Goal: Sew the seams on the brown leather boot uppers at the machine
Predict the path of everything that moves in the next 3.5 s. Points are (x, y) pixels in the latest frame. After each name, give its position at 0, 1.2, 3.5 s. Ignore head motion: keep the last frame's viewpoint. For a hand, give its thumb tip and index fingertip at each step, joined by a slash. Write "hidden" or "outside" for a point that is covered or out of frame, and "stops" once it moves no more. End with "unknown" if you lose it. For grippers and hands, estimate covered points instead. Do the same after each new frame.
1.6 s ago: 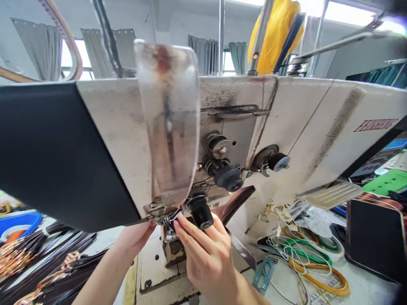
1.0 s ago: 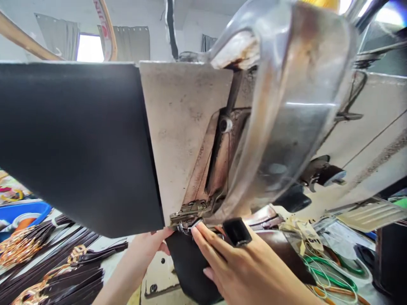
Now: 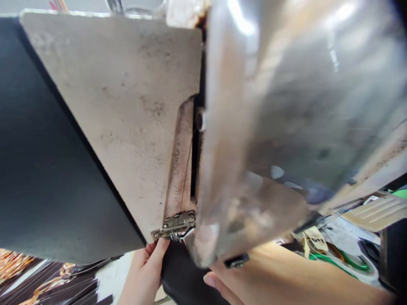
dark brown leather boot upper: (186, 278) (190, 287) (175, 290)
left hand: (173, 237)/(165, 245) (179, 242)/(183, 247) (150, 260)/(149, 258)

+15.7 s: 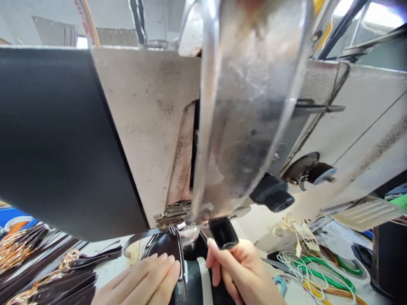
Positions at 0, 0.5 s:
dark brown leather boot upper: (188, 271) (168, 270)
right hand: (210, 235)/(207, 268) (176, 256)/(179, 274)

